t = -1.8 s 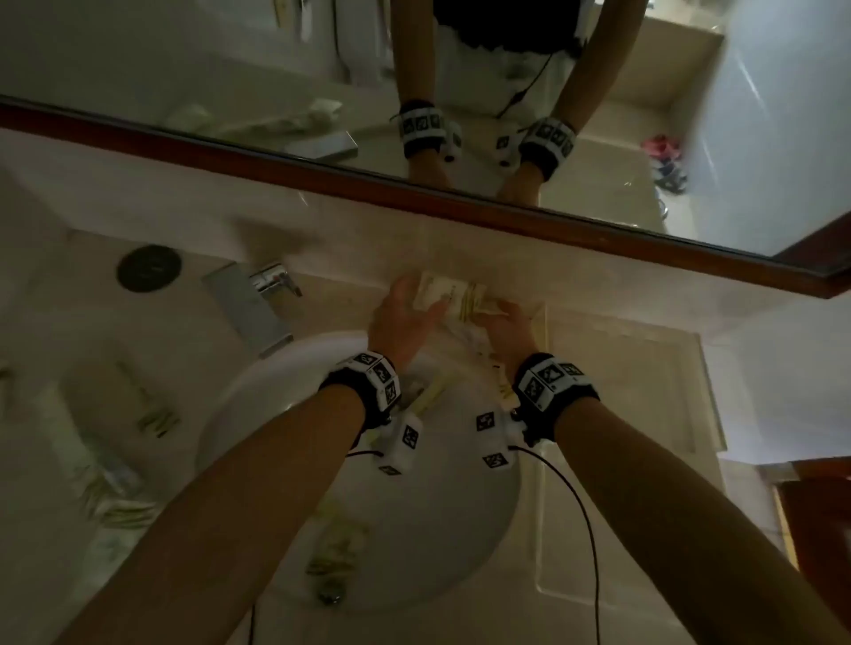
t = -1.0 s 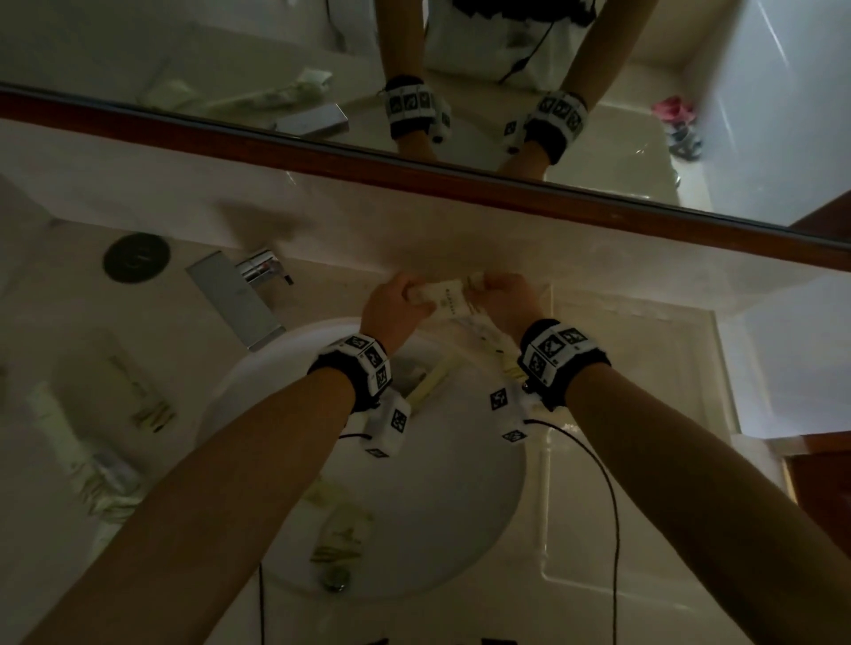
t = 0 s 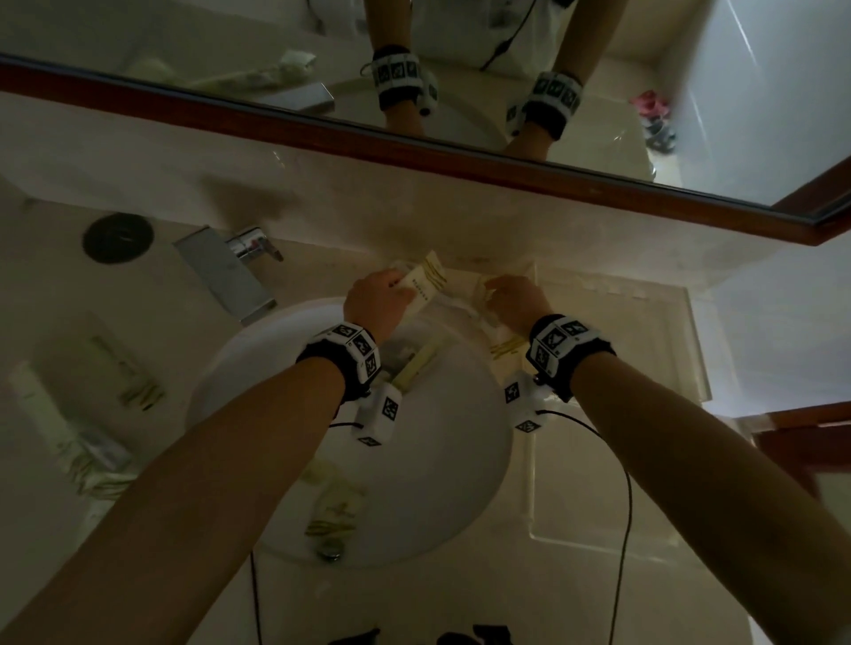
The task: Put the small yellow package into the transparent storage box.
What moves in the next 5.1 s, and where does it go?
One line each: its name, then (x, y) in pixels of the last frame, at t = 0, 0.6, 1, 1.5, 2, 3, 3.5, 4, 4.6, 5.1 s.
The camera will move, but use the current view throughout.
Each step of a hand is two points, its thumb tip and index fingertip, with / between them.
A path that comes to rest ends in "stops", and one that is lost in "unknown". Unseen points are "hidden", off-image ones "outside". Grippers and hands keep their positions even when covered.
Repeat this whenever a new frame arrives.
small yellow sachet: (423, 282) (405, 284) (414, 285) (437, 283) (448, 322) (572, 410) (571, 457) (572, 444) (562, 434) (556, 431)
small yellow sachet: (484, 293) (492, 290) (506, 274) (482, 286) (483, 340) (629, 440) (619, 473) (620, 450) (617, 456) (606, 449)
left hand: (411, 290)/(407, 299) (397, 292)/(394, 296) (411, 294)/(399, 284) (434, 305)/(431, 296) (454, 350)/(448, 336) (582, 416)/(582, 419) (574, 447)/(564, 445) (569, 438)/(561, 398) (542, 453)/(565, 424) (547, 459)/(556, 422)
right hand: (491, 303)/(487, 287) (488, 306)/(499, 279) (498, 288)/(512, 260) (472, 306)/(473, 285) (474, 339)/(491, 303) (614, 420)/(637, 431) (621, 459)/(617, 453) (612, 438)/(623, 410) (608, 467)/(602, 416) (598, 457)/(599, 414)

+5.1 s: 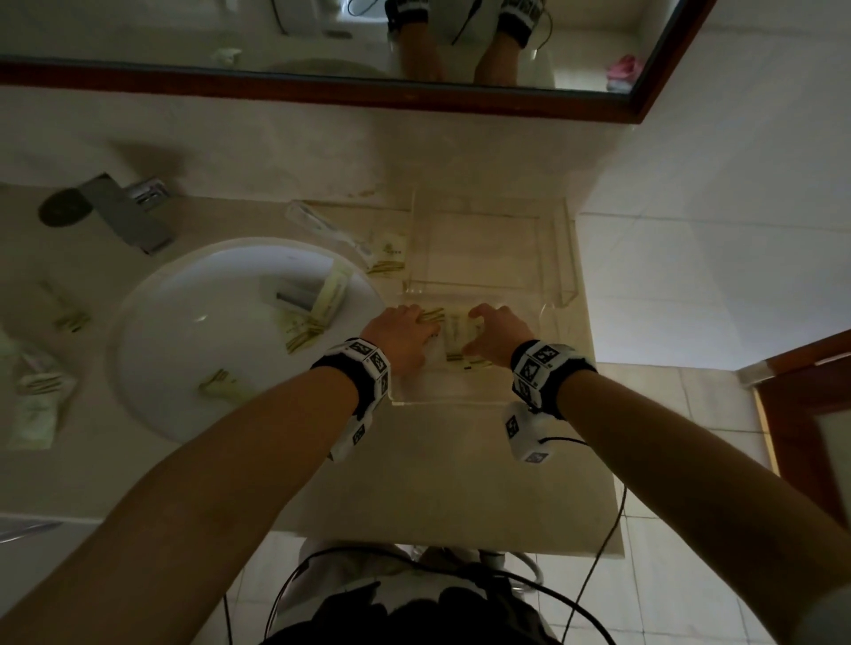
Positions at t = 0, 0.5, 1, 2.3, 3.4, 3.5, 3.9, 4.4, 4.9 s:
small yellow sachet: (387, 253) (387, 253) (387, 253) (387, 253) (386, 208) (385, 203) (398, 221) (469, 292) (492, 339)
left hand: (419, 356)/(434, 327) (416, 351)/(433, 323) (416, 358)/(432, 316) (379, 246)/(377, 216) (376, 203)/(372, 193) (377, 198)/(373, 188) (391, 226)/(391, 197) (453, 289)/(445, 255) (453, 353)/(474, 330)
right hand: (464, 349)/(474, 316) (460, 359)/(467, 309) (459, 357)/(465, 305) (383, 252)/(396, 217) (405, 226)/(418, 199) (401, 219)/(413, 195) (412, 222)/(421, 232) (485, 289)/(487, 277) (520, 330)/(527, 323)

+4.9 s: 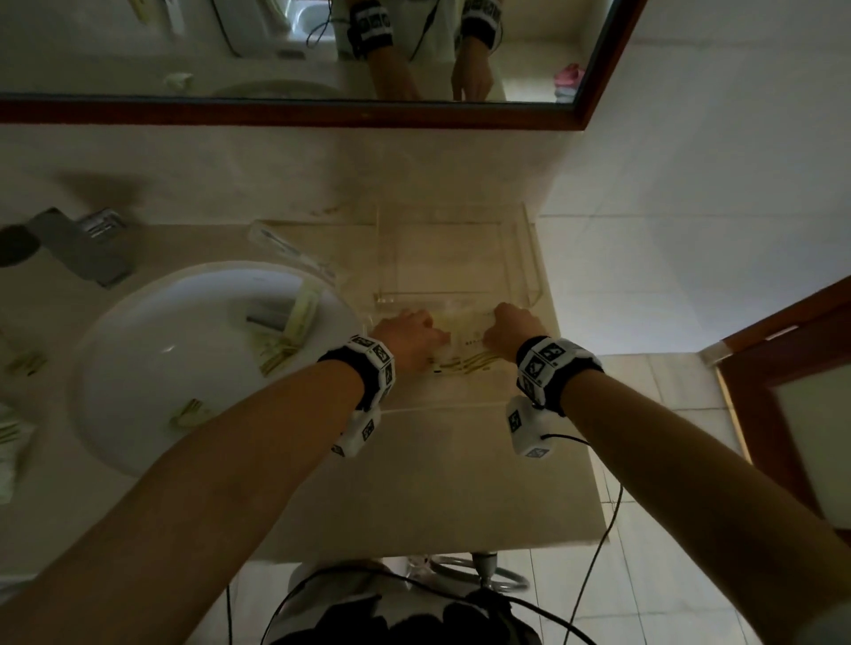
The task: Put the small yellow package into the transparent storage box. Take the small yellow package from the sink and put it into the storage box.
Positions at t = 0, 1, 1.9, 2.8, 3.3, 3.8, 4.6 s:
long yellow packet: (300, 315) (300, 315) (300, 315) (266, 331) (245, 341) (212, 366) (310, 334)
left hand: (428, 362)/(447, 337) (421, 358)/(445, 334) (268, 333)/(257, 294) (220, 342)/(214, 314) (227, 344)/(232, 324) (195, 366)/(206, 364) (296, 329)/(299, 337)
right hand: (490, 333)/(496, 326) (469, 367)/(472, 325) (306, 328)/(306, 287) (286, 318)/(291, 314) (254, 327)/(264, 336) (235, 349)/(231, 353) (340, 329)/(330, 318)

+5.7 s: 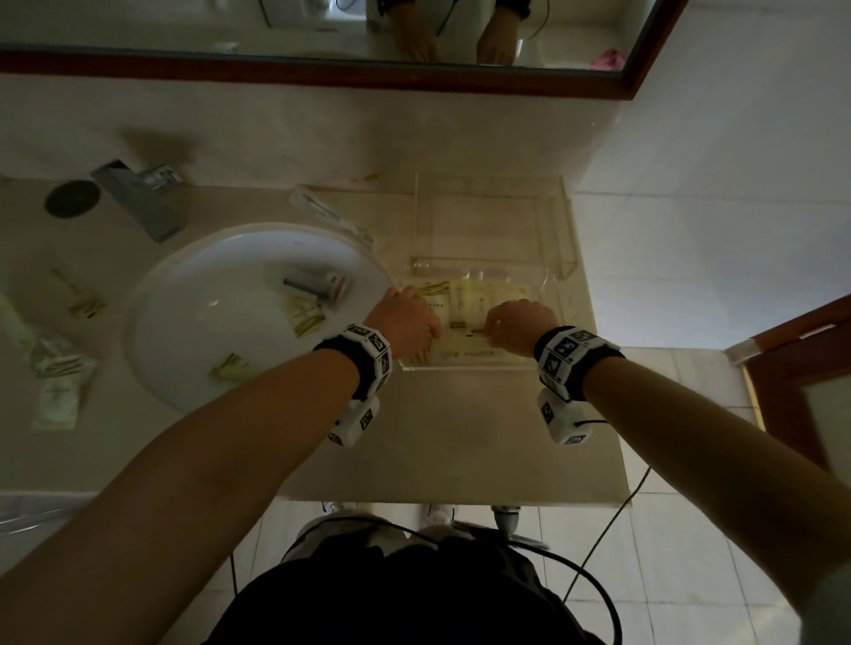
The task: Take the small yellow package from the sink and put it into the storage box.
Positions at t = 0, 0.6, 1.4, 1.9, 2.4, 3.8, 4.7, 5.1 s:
small yellow sachet: (306, 315) (306, 315) (306, 315) (306, 315) (303, 314) (276, 307) (202, 321) (196, 322)
left hand: (426, 324)/(441, 333) (422, 323)/(429, 309) (272, 302)/(268, 270) (250, 315)/(246, 288) (267, 329)/(274, 305) (261, 298)/(259, 309) (180, 319)/(170, 309) (172, 322)/(167, 308)
right hand: (493, 333)/(490, 334) (472, 330)/(473, 316) (312, 297)/(324, 264) (284, 309)/(304, 285) (287, 326)/(301, 317) (274, 308)/(280, 306) (234, 374)/(250, 365) (234, 373)/(253, 366)

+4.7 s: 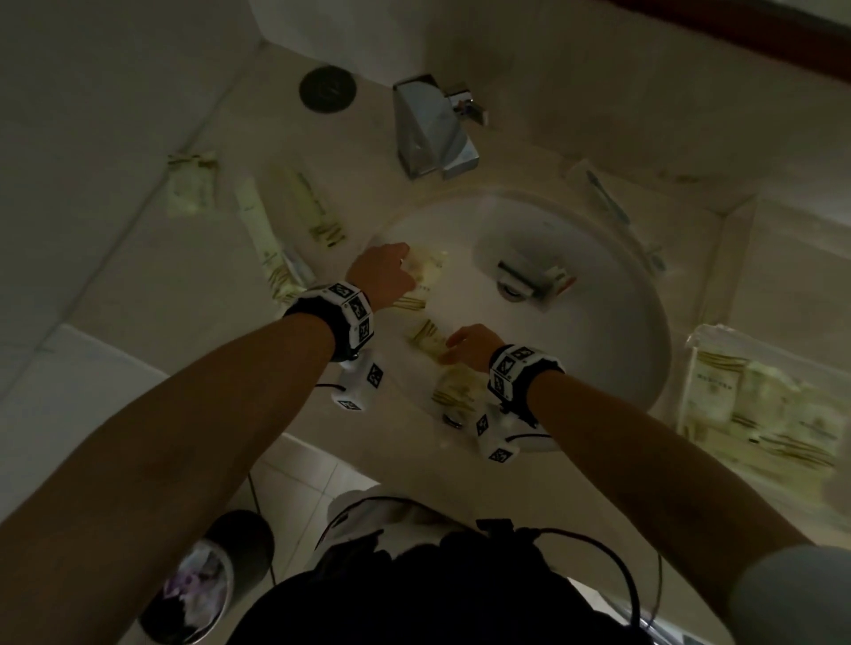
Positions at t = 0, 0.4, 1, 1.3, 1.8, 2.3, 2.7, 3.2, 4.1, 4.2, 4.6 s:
small yellow sachet: (419, 279) (415, 280) (445, 280) (482, 277) (543, 294) (551, 293) (565, 293) (580, 300) (699, 332) (709, 337) (709, 333)
small yellow sachet: (432, 340) (433, 340) (476, 320) (510, 314) (578, 323) (598, 322) (618, 331) (652, 349) (789, 433) (798, 441) (755, 449)
left hand: (414, 280)/(399, 260) (409, 284)/(400, 261) (441, 279)/(450, 284) (487, 298)/(493, 285) (545, 313)/(540, 311) (570, 316)/(561, 309) (586, 323)/(578, 317) (616, 339)/(604, 330) (763, 398)/(745, 389) (769, 394)/(763, 398) (753, 381)/(779, 375)
right hand: (442, 356)/(450, 344) (439, 353)/(451, 345) (486, 316)/(484, 320) (528, 308)/(523, 315) (593, 309)/(592, 326) (644, 312)/(638, 314) (657, 309)/(654, 318) (700, 324)/(708, 333) (814, 422)/(804, 409) (825, 431)/(814, 418) (782, 441)/(762, 421)

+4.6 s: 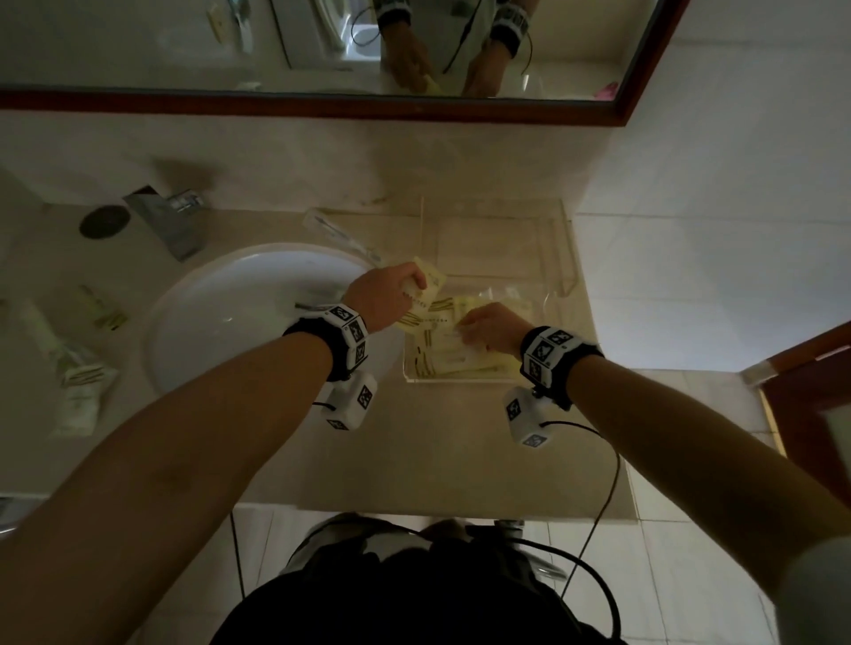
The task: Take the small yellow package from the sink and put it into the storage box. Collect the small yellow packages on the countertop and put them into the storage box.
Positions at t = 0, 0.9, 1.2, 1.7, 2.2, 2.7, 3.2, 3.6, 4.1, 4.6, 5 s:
small yellow sachet: (423, 290) (465, 317) (492, 332) (491, 355) (489, 356) (491, 357) (486, 354) (486, 354) hidden hidden hidden
left hand: (406, 299)/(422, 290) (457, 311)/(471, 264) (484, 325)/(489, 291) (455, 361)/(460, 330) (455, 363)/(464, 335) (454, 366)/(467, 334) (452, 360)/(460, 321) (383, 324)/(380, 289) (240, 329)/(234, 294) (120, 343)/(110, 308) (80, 340)/(75, 310)
right hand: (465, 336)/(460, 331) (485, 309)/(481, 293) (516, 326)/(502, 308) (525, 340)/(506, 332) (505, 362)/(499, 336) (499, 369)/(486, 333) (493, 359)/(486, 319) (419, 328)/(418, 286) (282, 338)/(290, 293) (175, 349)/(186, 307) (135, 350)/(154, 311)

